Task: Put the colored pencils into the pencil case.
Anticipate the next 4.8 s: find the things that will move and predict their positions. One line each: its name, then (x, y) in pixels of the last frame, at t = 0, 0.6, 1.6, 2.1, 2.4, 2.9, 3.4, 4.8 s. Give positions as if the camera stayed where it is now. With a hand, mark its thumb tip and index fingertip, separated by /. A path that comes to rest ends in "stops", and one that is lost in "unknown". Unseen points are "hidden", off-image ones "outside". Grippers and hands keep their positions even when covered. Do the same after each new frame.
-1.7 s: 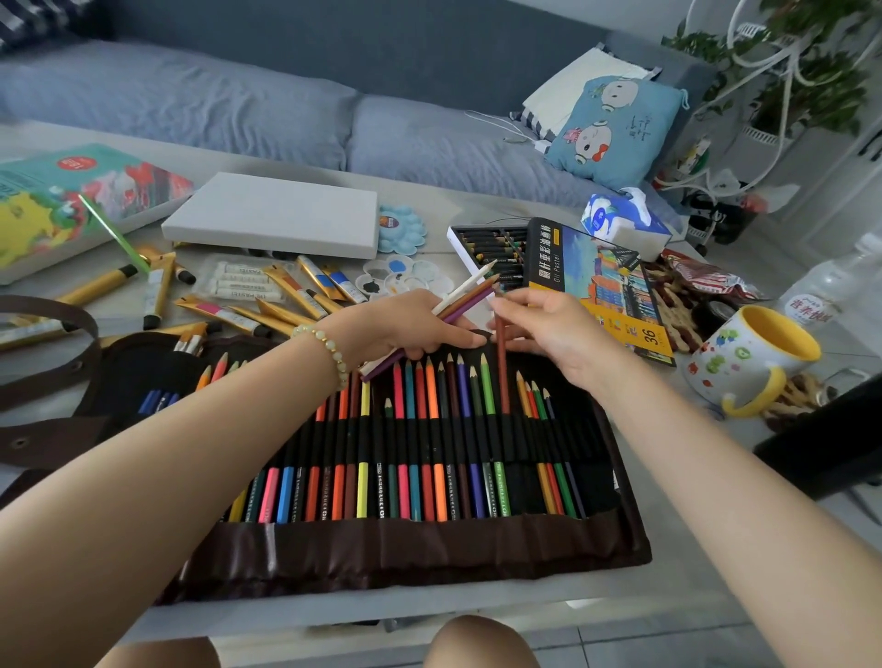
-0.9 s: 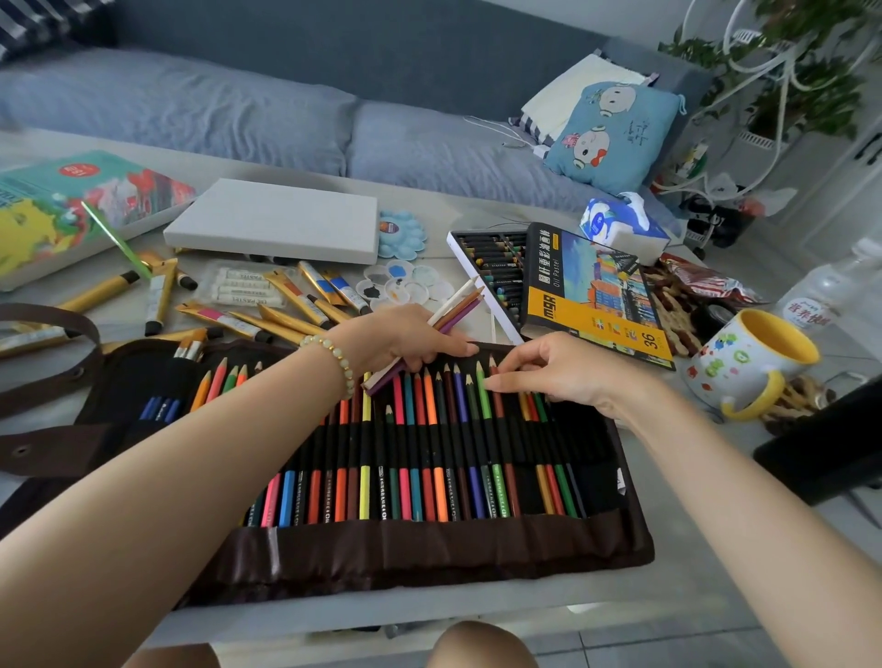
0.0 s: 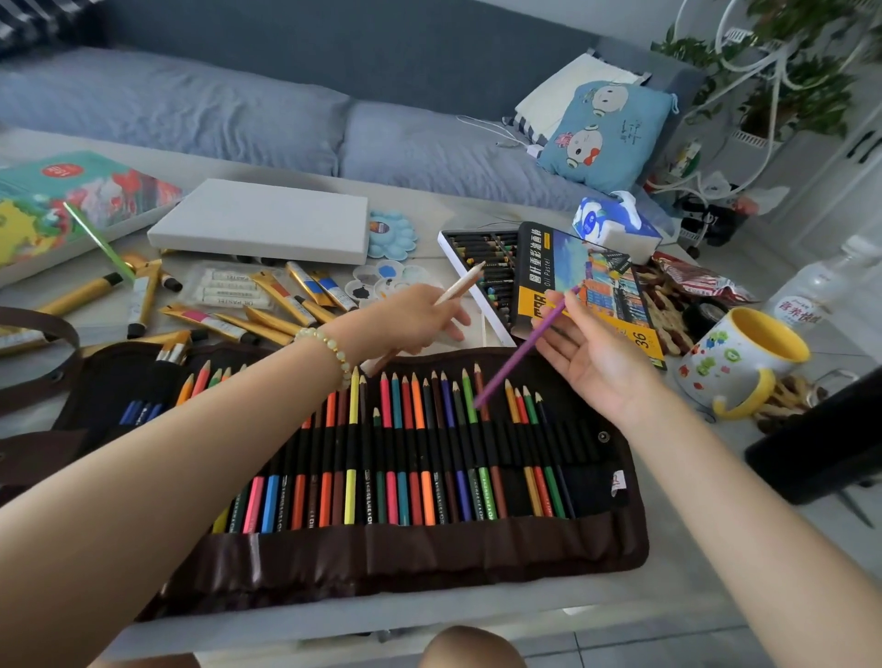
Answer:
purple pencil: (524, 350) (530, 352) (505, 419) (506, 423) (505, 413) (502, 423) (501, 425) (506, 441)
tan-orange pencil: (420, 326) (437, 337) (436, 342) (434, 338) (434, 339) (431, 340) (430, 340) (537, 355)
white pencil: (425, 317) (428, 328) (430, 337) (427, 331) (427, 332) (423, 332) (422, 334) (458, 329)
left hand: (458, 299)/(466, 323) (480, 341)/(478, 344) (485, 350)/(483, 351) (484, 344)/(481, 344) (483, 345)/(481, 346) (478, 341)/(477, 343) (476, 346)/(475, 349) (495, 337)/(481, 357)
right hand: (565, 292)/(544, 293) (551, 290)/(534, 293) (487, 339)/(487, 339) (490, 339)/(489, 337) (489, 331)/(492, 328) (478, 347)/(479, 336) (474, 357)/(471, 343) (566, 306)/(559, 307)

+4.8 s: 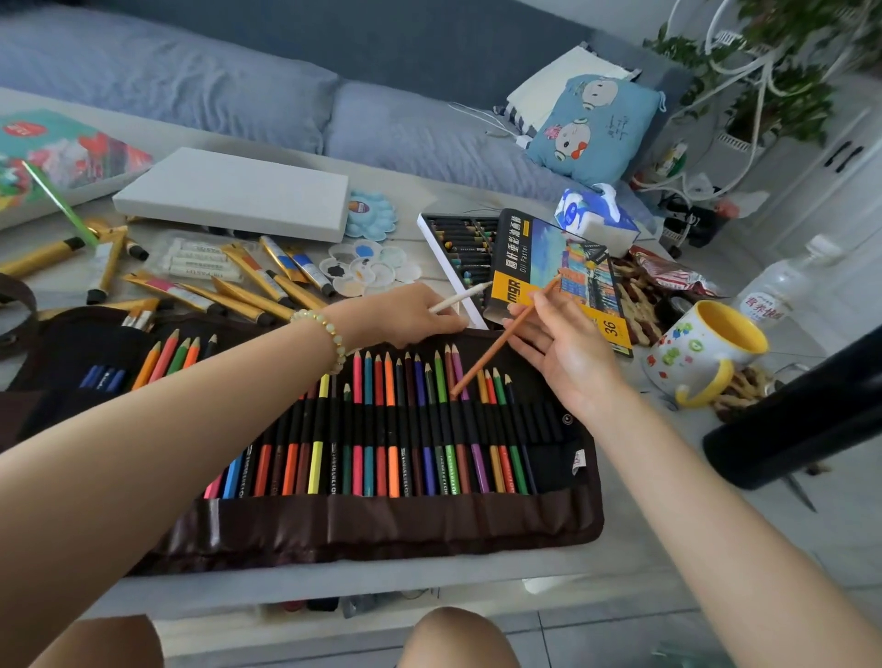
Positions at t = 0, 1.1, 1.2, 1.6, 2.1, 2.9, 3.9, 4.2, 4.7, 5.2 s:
tan-orange pencil: (506, 336) (474, 339) (473, 364) (480, 387) (480, 417) stops
white pencil: (431, 310) (410, 303) (407, 302) (404, 309) (448, 294) (574, 322) (530, 393) (532, 410) (533, 419) (533, 419)
light green pencil: (61, 204) (61, 204) (61, 204) (61, 204) (61, 204) (61, 204) (61, 204) (61, 204) (61, 204) (97, 226)
left hand: (467, 319)/(453, 339) (468, 321)/(464, 314) (463, 319)/(461, 312) (462, 327)/(456, 319) (479, 266)/(476, 314) (516, 331)/(499, 345) (496, 324)/(492, 338) (498, 328)/(490, 341) (189, 244)/(195, 233) (10, 205)/(67, 171)
right hand: (537, 290)/(530, 291) (456, 281)/(455, 291) (452, 299)/(455, 306) (459, 322)/(462, 326) (490, 262)/(477, 269) (608, 261)/(597, 271) (512, 321)/(513, 311) (508, 358)/(507, 353) (416, 242)/(410, 228) (132, 204)/(130, 199)

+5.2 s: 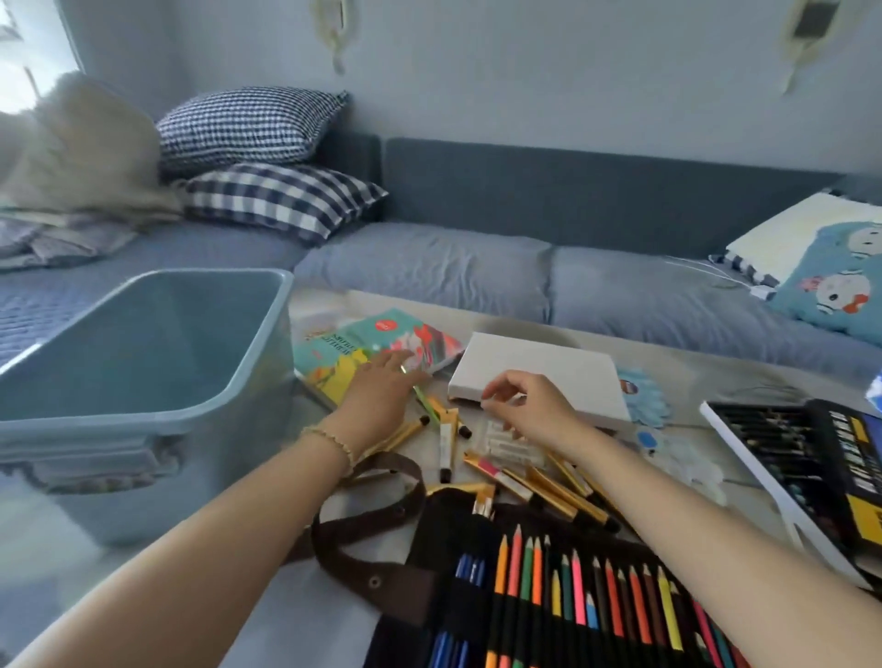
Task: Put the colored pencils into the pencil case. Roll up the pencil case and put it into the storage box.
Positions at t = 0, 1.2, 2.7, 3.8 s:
light green pencil: (422, 398) outside outside hidden
roll-up pencil case: (634, 620) (634, 620) outside (688, 648)
left hand: (398, 395)/(428, 368) (865, 619)/(844, 560) outside (829, 457)/(843, 454)
right hand: (481, 401)/(481, 399) outside outside outside

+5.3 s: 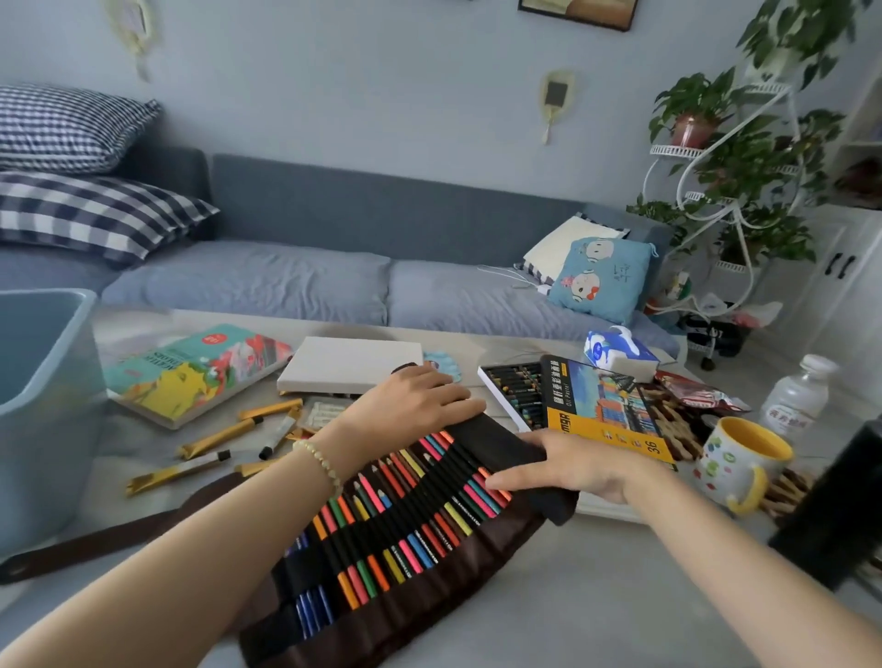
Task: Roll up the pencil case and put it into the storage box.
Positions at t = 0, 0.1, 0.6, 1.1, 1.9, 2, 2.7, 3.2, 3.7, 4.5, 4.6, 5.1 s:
roll-up pencil case: (407, 516) (401, 515) (408, 498) (405, 408) (405, 355) (407, 359) (410, 316) (411, 277) (348, 331) (375, 355) (386, 357) (395, 331)
left hand: (455, 409)/(481, 401) (458, 430)/(479, 392) (401, 397)/(425, 379) (402, 357)/(408, 318) (408, 349)/(403, 295) (400, 342)/(410, 292) (405, 348)/(423, 265) (402, 315)/(400, 186) (383, 265)/(384, 293) (342, 271)/(407, 316) (345, 271)/(410, 316) (426, 395)/(361, 295)
right hand: (483, 480)/(478, 465) (473, 480)/(478, 459) (449, 468)/(454, 421) (455, 405)/(451, 345) (438, 351)/(435, 281) (432, 380)/(426, 294) (451, 355)/(446, 270) (434, 342)/(453, 232) (391, 341)/(399, 294) (407, 339)/(354, 354) (411, 347)/(354, 361) (389, 335)/(391, 347)

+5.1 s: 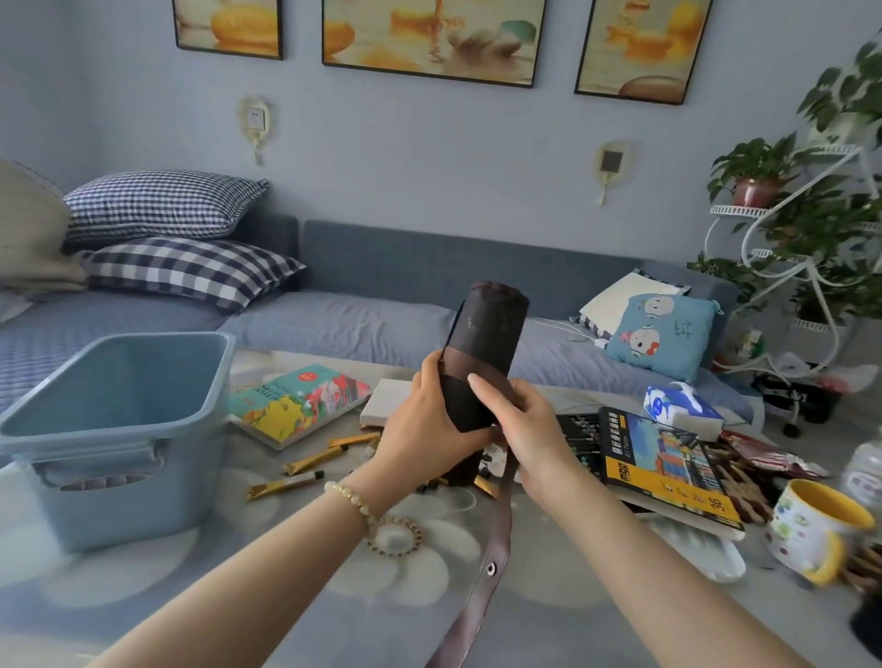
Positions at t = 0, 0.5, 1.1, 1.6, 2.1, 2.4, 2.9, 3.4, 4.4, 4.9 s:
roll-up pencil case: (475, 375) (482, 360) (496, 377) (470, 369) (484, 395) (442, 386) (462, 349) (411, 346) (130, 429) (131, 433)
left hand: (500, 429)/(448, 345) (480, 392)/(468, 380) (498, 436)/(452, 381) (457, 395)/(487, 420) (493, 427)/(471, 416) (448, 396)/(450, 416) unknown
right hand: (473, 377)/(471, 388) (513, 363)/(532, 391) (479, 374)/(486, 406) (496, 360)/(518, 400) (481, 368)/(483, 389) (507, 383)/(518, 405) (483, 352)/(435, 358) (427, 334)/(404, 336) (91, 394)/(138, 406) (34, 414)/(136, 427)

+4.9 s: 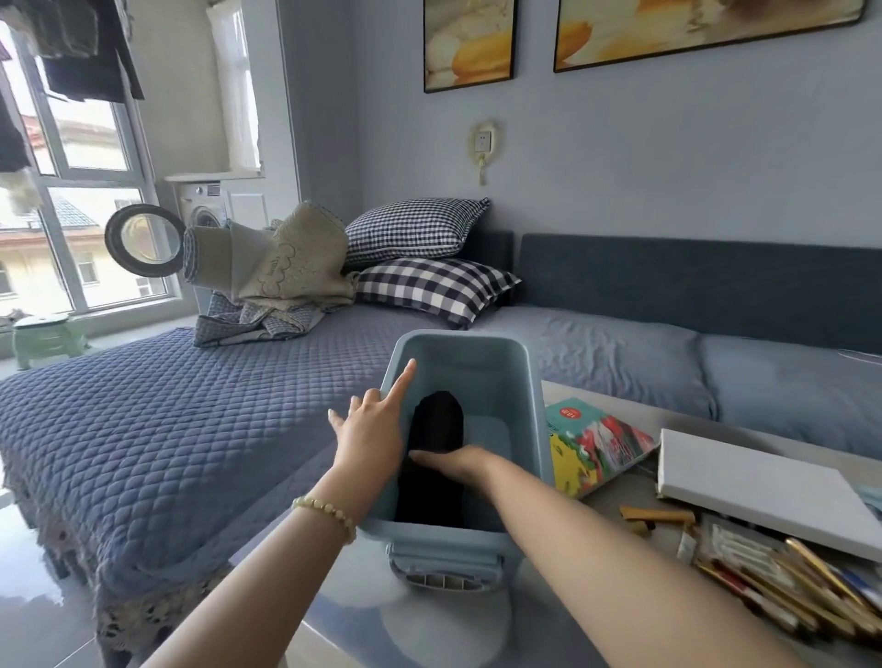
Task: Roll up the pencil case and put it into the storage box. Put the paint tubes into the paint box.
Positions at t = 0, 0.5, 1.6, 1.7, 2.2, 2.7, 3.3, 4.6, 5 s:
roll-up pencil case: (433, 461) (448, 441) stops
white paint box tray: (765, 493) (765, 493) (767, 486) (776, 487) (867, 435) outside outside outside outside
bunch of gold paint tubes: outside outside outside outside outside outside outside (877, 611) (810, 539)
left hand: (379, 424)/(404, 355) (395, 416)/(421, 371) (691, 476)/(661, 458) (684, 480)/(667, 461) (734, 424)/(720, 411) (768, 584)/(767, 631) (837, 651)/(814, 663) outside/(780, 613) (776, 643)/(754, 624)
right hand: (386, 446)/(440, 458) (603, 359)/(595, 362) outside outside/(877, 524) outside outside outside (842, 563)/(830, 558) (814, 555)/(807, 519)

